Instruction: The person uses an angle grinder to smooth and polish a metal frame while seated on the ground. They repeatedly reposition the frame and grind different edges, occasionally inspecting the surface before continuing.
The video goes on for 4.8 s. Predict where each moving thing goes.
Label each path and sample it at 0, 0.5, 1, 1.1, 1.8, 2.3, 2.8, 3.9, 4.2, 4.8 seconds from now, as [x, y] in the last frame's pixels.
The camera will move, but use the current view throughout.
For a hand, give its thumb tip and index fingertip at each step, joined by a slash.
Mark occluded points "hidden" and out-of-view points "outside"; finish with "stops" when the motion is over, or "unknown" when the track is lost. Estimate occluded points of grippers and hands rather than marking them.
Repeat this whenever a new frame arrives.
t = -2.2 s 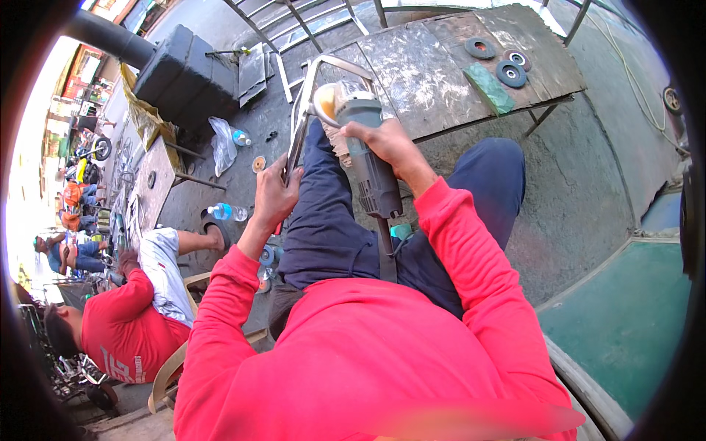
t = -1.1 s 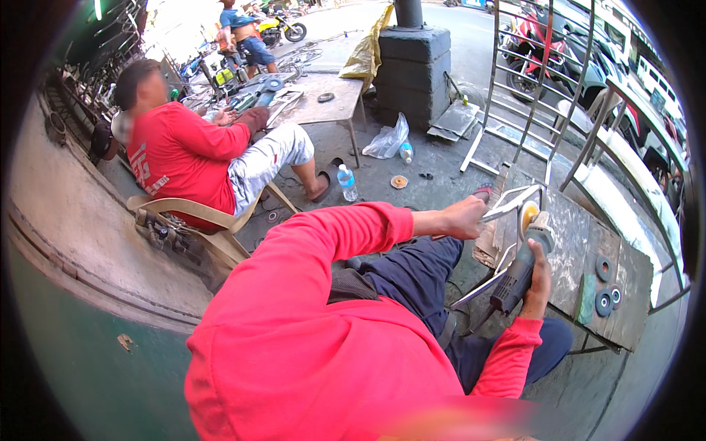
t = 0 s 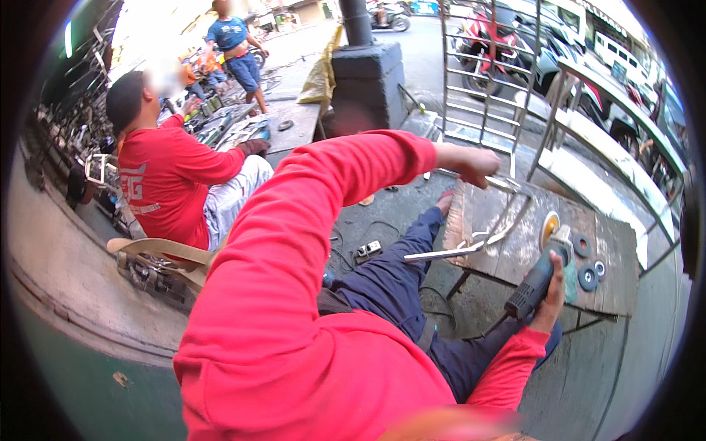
angle grinder with yellow polishing disc: [542, 271] [539, 276] [544, 280] [546, 283] [522, 271] [509, 265] [489, 255] [490, 269] [484, 270] [494, 279]
bent steel tube frame: [496, 219] [495, 219] [509, 241] [506, 238] [470, 215] [456, 223] [453, 227] [450, 241] [449, 244] [450, 247]
left hand: [479, 185]/[476, 176] [473, 182]/[470, 170] [490, 199]/[490, 190] [488, 190]/[491, 182] [450, 162]/[445, 149] [446, 158]/[435, 146] [438, 162]/[426, 150] [424, 189]/[406, 175] [419, 191]/[406, 181] [417, 197]/[405, 185]
right hand: [555, 252]/[545, 259] [553, 255]/[544, 261] [559, 263]/[549, 268] [562, 265]/[552, 268] [531, 251]/[522, 259] [513, 244]/[507, 252] [489, 234]/[487, 240] [489, 246]/[487, 253] [481, 247]/[482, 253] [492, 253]/[489, 262]

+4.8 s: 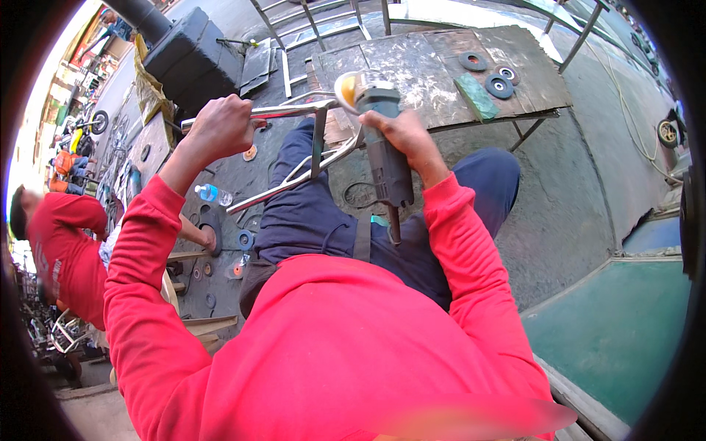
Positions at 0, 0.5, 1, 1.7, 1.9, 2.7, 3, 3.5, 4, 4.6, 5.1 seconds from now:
angle grinder with yellow polishing disc: [384, 140] [378, 147] [368, 150] [389, 139] [364, 145] [378, 135] [372, 136] [376, 132] [360, 127] [350, 124] [350, 128]
left hand: [252, 123]/[235, 121] [248, 129]/[240, 126] [251, 132]/[242, 131] [252, 131]/[237, 128] [243, 131]/[237, 125] [253, 122]/[233, 121] [252, 125]/[233, 125] [252, 120]/[229, 119] [252, 109]/[229, 108] stops
right hand: [360, 118]/[369, 127] [356, 125]/[366, 134] [346, 133]/[355, 135] [362, 113]/[375, 124] [340, 126]/[352, 130] [356, 114]/[367, 125] [347, 115]/[362, 124] [352, 105]/[366, 116] [338, 103]/[353, 114] [330, 103]/[344, 113] [330, 107]/[343, 117]

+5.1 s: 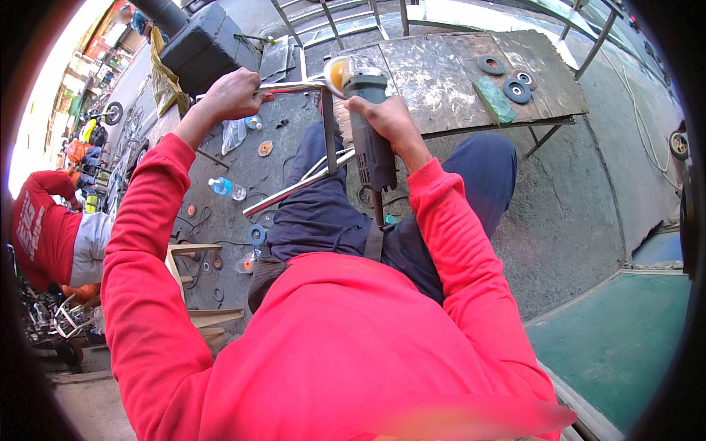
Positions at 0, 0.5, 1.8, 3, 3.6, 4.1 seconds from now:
angle grinder with yellow polishing disc: [370, 126] [370, 122] [370, 116] [425, 108] [422, 118] [425, 108]
bent steel tube frame: [329, 130] [326, 130] [323, 134] [330, 128] [347, 113] [362, 98]
left hand: [270, 98]/[246, 97] [266, 101]/[243, 98] [269, 109]/[254, 112] [267, 98]/[248, 91] [271, 10]/[284, 38] outside
right hand: [350, 104]/[362, 115] [350, 106]/[364, 114] [356, 98]/[364, 107] [421, 79]/[421, 93] [414, 89]/[414, 103] [422, 78]/[419, 92]

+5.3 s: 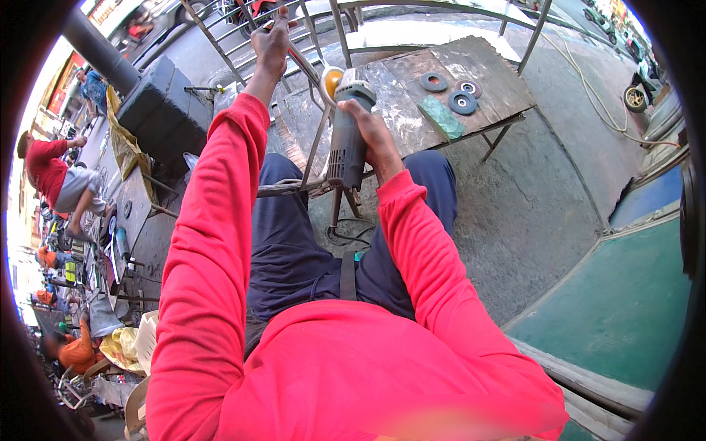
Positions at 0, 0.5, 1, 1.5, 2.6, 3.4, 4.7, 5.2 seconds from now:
angle grinder with yellow polishing disc: [349, 130] [348, 135] [340, 134] [339, 125] [339, 135] [360, 147] [358, 158] [360, 169]
bent steel tube frame: [314, 146] [314, 147] [313, 148] [313, 154] [313, 150] [312, 155] [317, 168] [316, 173]
left hand: [285, 8]/[291, 18] [283, 10]/[289, 22] [280, 8]/[284, 29] [286, 12]/[292, 26] [283, 11]/[288, 19] [269, 42]/[278, 29] [260, 89]/[273, 56] [253, 102]/[257, 66]
right hand: [344, 104]/[341, 116] [343, 106]/[342, 117] [334, 108]/[334, 119] [335, 101]/[333, 112] [328, 108]/[330, 118] [352, 116]/[348, 130] [348, 133]/[347, 152] [348, 148]/[348, 162]

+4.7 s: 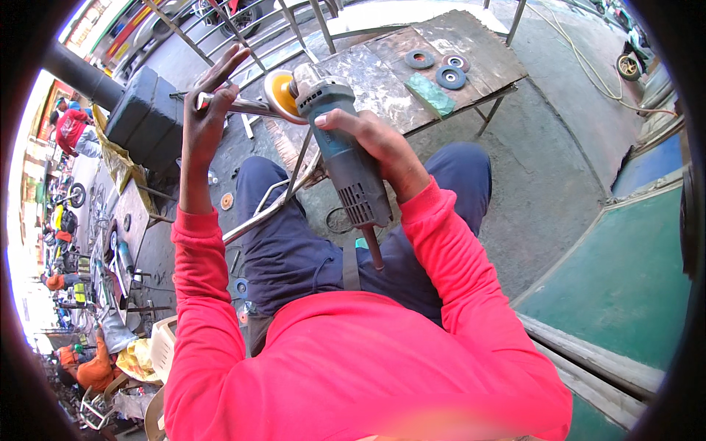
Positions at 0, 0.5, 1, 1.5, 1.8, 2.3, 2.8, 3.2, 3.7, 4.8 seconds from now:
angle grinder with yellow polishing disc: [342, 146] [345, 157] [364, 151] [341, 184] [321, 194] [331, 190] [332, 188] [347, 171] [340, 167] [314, 180]
bent steel tube frame: [300, 160] [300, 165] [279, 180] [274, 186] [273, 196] [275, 196] [275, 192] [272, 187] [270, 189] [268, 193]
left hand: [232, 88]/[242, 53] [226, 102]/[227, 65] [173, 162]/[189, 168] [164, 178]/[179, 183] [168, 180]/[182, 186] [168, 182]/[180, 187] [166, 187]/[181, 190] [151, 177]/[167, 188] [149, 178]/[165, 197] [152, 173]/[167, 191]
right hand: [328, 121]/[330, 140] [329, 136]/[333, 150] [351, 126]/[352, 144] [315, 174]/[325, 176] [298, 181]/[306, 179] [307, 178]/[314, 177] [307, 176]/[319, 175] [323, 155]/[337, 162] [314, 150]/[327, 157] [291, 172]/[298, 167]

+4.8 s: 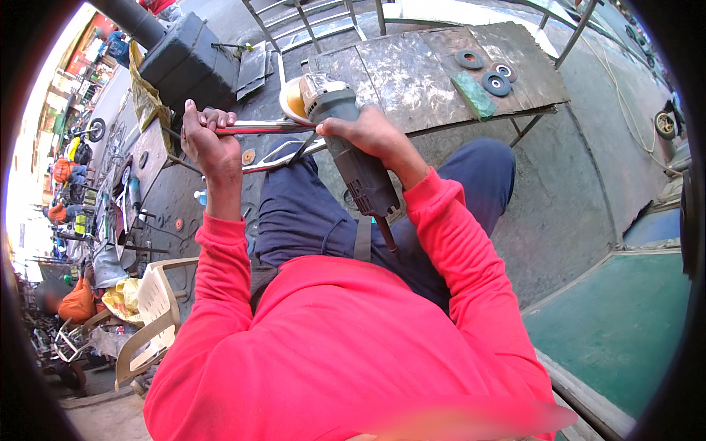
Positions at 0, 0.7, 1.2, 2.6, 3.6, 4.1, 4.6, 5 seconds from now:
angle grinder with yellow polishing disc: [350, 146] [349, 149] [344, 153] [352, 156] [345, 184] [341, 185] [337, 182] [333, 185]
bent steel tube frame: [301, 147] [296, 148] [285, 145] [279, 146] [258, 160] [254, 154] [253, 150] [249, 150]
left hand: [188, 103]/[199, 124] [186, 104]/[198, 127] [186, 104]/[197, 127] [187, 113]/[196, 139] [187, 147]/[198, 171] [192, 140]/[202, 168] [193, 132]/[202, 159] [191, 132]/[199, 160]
right hand: [329, 131]/[336, 130] [322, 134]/[336, 137] [319, 141]/[334, 143] [321, 142]/[339, 145] [315, 173]/[333, 173] [313, 173]/[330, 173] [310, 172]/[331, 172] [306, 175]/[327, 172]

